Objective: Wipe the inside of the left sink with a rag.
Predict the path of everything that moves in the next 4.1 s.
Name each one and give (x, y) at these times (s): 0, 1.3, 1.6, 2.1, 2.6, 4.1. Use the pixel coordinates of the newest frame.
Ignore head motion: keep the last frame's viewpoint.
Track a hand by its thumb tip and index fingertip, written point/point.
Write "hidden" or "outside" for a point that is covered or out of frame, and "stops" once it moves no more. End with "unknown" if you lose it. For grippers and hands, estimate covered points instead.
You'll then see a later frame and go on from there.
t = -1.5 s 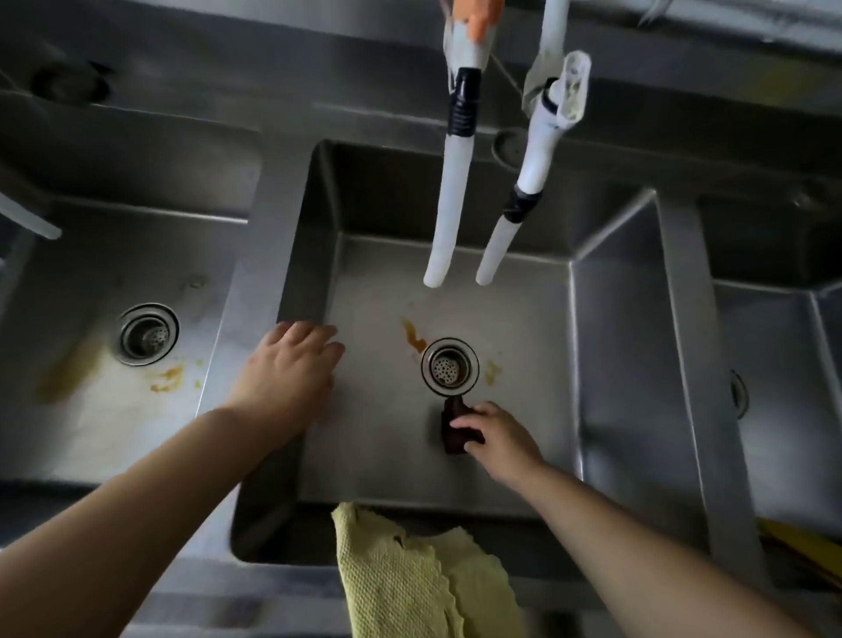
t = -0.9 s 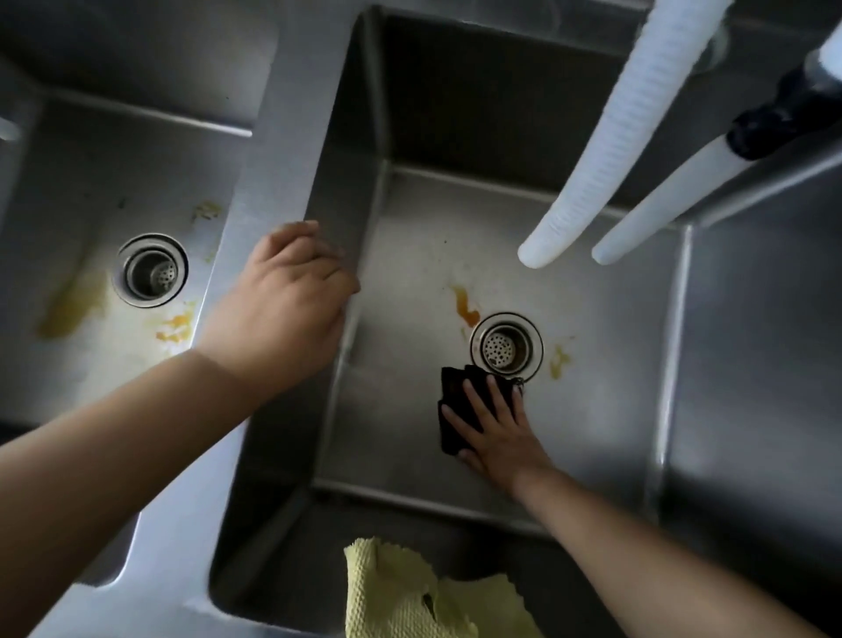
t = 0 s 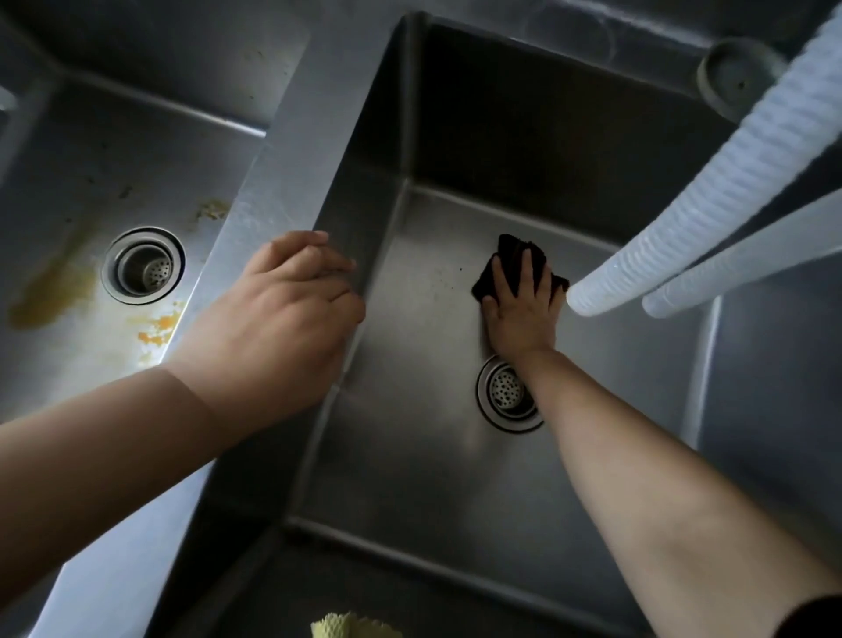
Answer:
dark brown rag: (517, 272) (417, 293) (386, 366) (416, 209) (509, 237) (431, 269)
left hand: (337, 322)/(345, 324) (347, 321)/(346, 331) (346, 318)/(347, 332) (341, 318)/(342, 326) (364, 350)/(368, 320) (378, 426)/(407, 348)
right hand: (488, 291)/(497, 256) (397, 335)/(394, 292) (375, 405)/(360, 363) (403, 234)/(402, 196) (500, 259)/(502, 222) (427, 288)/(419, 258)

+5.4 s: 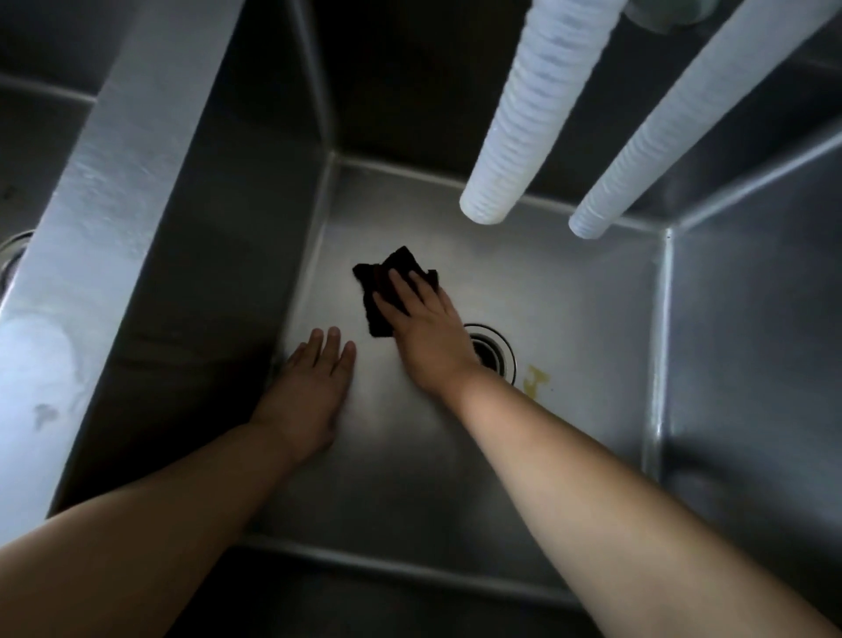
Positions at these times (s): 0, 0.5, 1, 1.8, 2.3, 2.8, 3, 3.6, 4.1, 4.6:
dark brown rag: (395, 289) (564, 318) (491, 460) (570, 452) (609, 296) (621, 370) (625, 425) (632, 351) (644, 237) (626, 432)
left hand: (329, 421)/(351, 335) (332, 421)/(352, 336) (336, 435)/(353, 336) (336, 438)/(353, 338) (341, 437)/(355, 337) (341, 436)/(355, 340) (342, 432)/(356, 339) (341, 429)/(355, 338) (343, 435)/(354, 335) (340, 426)/(355, 339)
right hand: (403, 326)/(376, 287) (539, 350)/(541, 308) (500, 515)/(478, 468) (533, 493)/(560, 438) (568, 319)/(599, 279) (583, 399)/(615, 353) (597, 459)/(620, 405) (644, 370)/(634, 325) (650, 262)/(642, 231) (616, 456)/(593, 404)

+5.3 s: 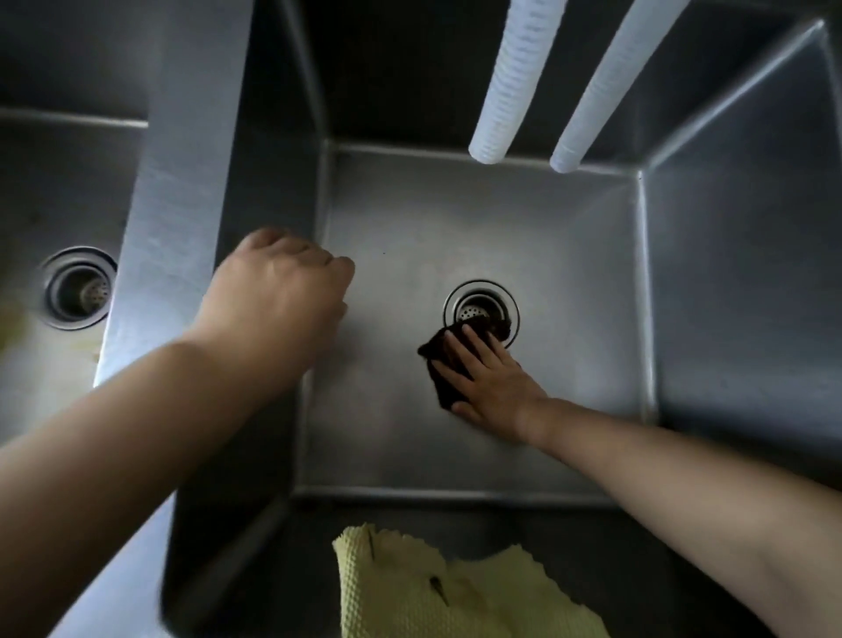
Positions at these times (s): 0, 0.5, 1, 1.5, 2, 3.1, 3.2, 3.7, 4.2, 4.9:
dark brown rag: (460, 358) (422, 241) (359, 302) (395, 435) (373, 351) (531, 420) (480, 402) (519, 359) (506, 420) (613, 353)
left hand: (336, 300)/(333, 274) (276, 282)/(286, 277) (275, 284)/(282, 284) (278, 284)/(285, 289) (280, 276)/(278, 281) (287, 279)/(278, 285) (287, 281)/(278, 287) (302, 295)/(284, 297) (311, 303)/(294, 304) (320, 313)/(309, 312)
right hand: (451, 399)/(433, 354) (388, 270)/(392, 227) (341, 352)/(326, 312) (430, 495)/(398, 479) (369, 404)/(344, 369) (575, 477)/(519, 448) (502, 470)/(463, 430) (510, 406)/(499, 357) (503, 483)/(469, 435) (606, 396)/(598, 340)

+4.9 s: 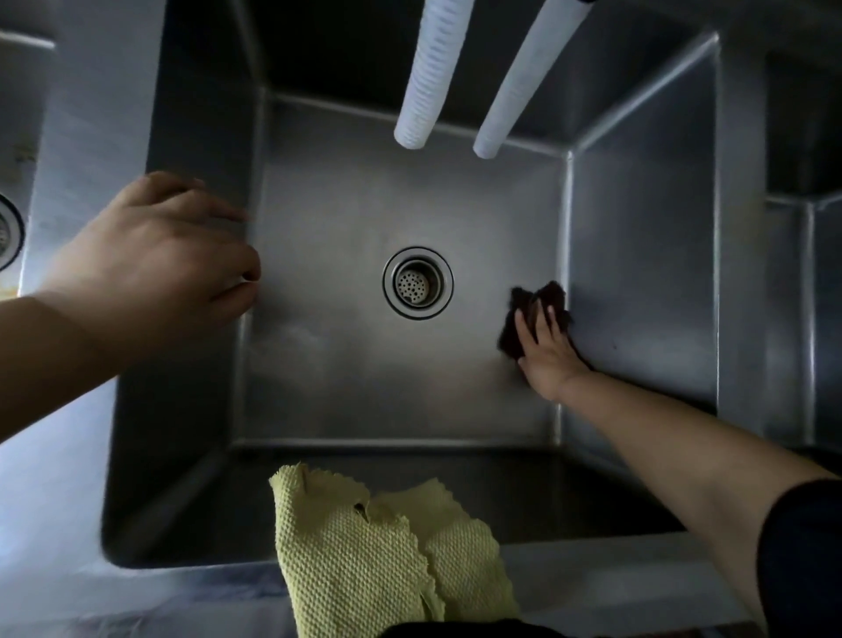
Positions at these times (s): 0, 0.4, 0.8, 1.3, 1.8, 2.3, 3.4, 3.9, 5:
dark brown rag: (533, 320) (546, 365) (527, 445) (595, 337) (609, 405) (639, 373) (427, 273) (419, 275) (430, 277)
left hand: (256, 275)/(245, 273) (255, 278)/(246, 272) (270, 294)/(259, 285) (360, 351)/(346, 337) (371, 351)/(365, 351) (363, 369)/(374, 357) (389, 322)/(409, 286) (386, 322)/(408, 285) (377, 330)/(407, 284)
right hand: (523, 357)/(521, 308) (558, 382)/(547, 353) (544, 449)/(518, 439) (591, 366)/(582, 356) (595, 432)/(590, 415) (620, 398)/(613, 383) (427, 294)/(420, 272) (411, 289)/(406, 274) (431, 292)/(417, 293)

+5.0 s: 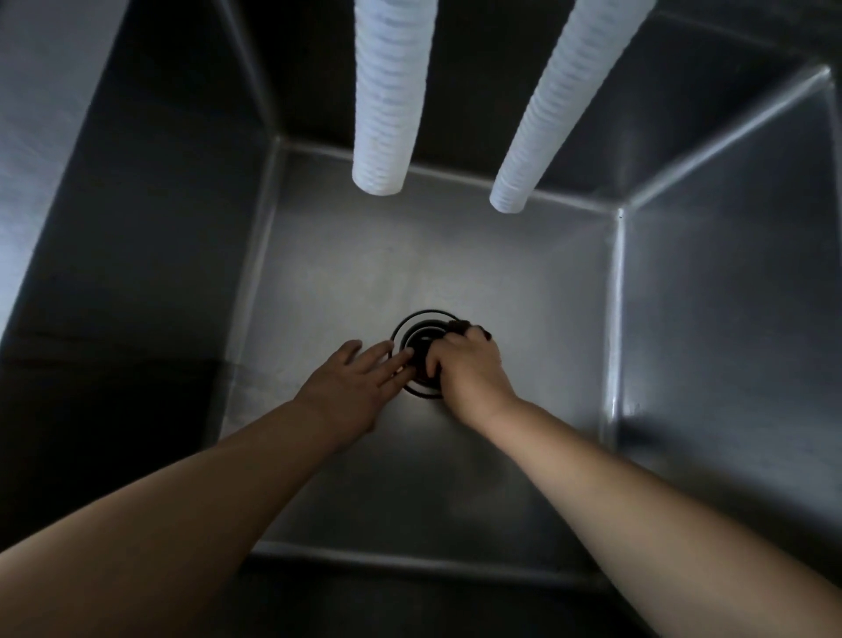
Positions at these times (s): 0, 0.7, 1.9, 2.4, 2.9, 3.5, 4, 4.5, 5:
dark brown rag: (445, 349) (458, 341) (569, 423) (675, 487) hidden hidden outside outside outside
left hand: (377, 409)/(417, 355) (378, 411)/(417, 353) (357, 373)/(392, 319) (169, 558)/(206, 407) unknown
right hand: (445, 368)/(428, 367) (422, 367)/(415, 348) (575, 413)/(550, 402) (688, 467)/(660, 462) unknown

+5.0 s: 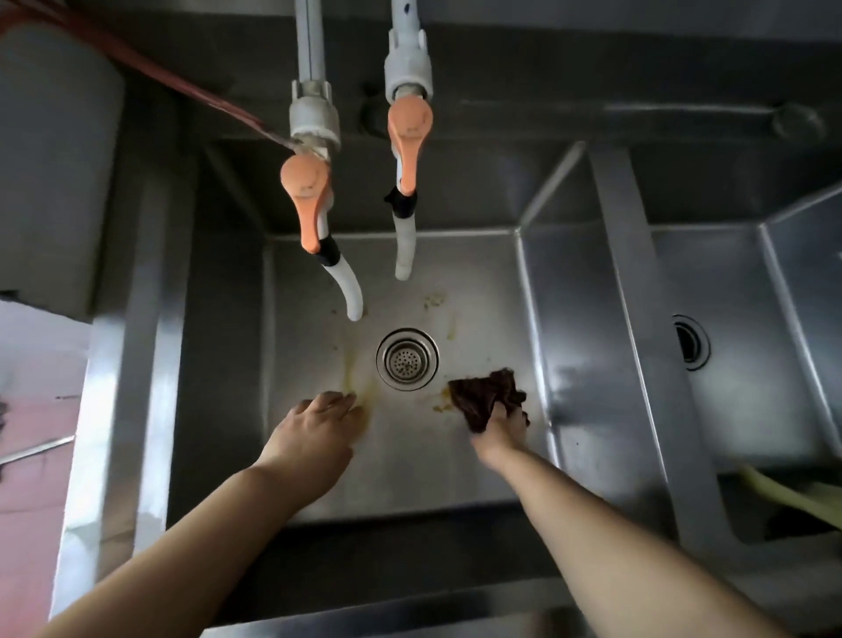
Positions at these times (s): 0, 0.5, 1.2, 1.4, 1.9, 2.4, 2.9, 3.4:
dark brown rag: (487, 399) (512, 428) (499, 275) (494, 260) (495, 357) (474, 300) (461, 291) (466, 361)
left hand: (351, 439)/(370, 397) (394, 408)/(405, 377) (416, 397)/(423, 333) (416, 386)/(430, 334) (408, 399)/(415, 333) (411, 396)/(418, 331) (410, 398)/(418, 328) (409, 399)/(409, 328)
right hand: (472, 429)/(499, 403) (476, 434)/(508, 400) (497, 278)/(499, 249) (493, 261)/(486, 238) (478, 382)/(467, 345) (459, 306)/(454, 276) (444, 306)/(438, 277) (450, 383)/(439, 347)

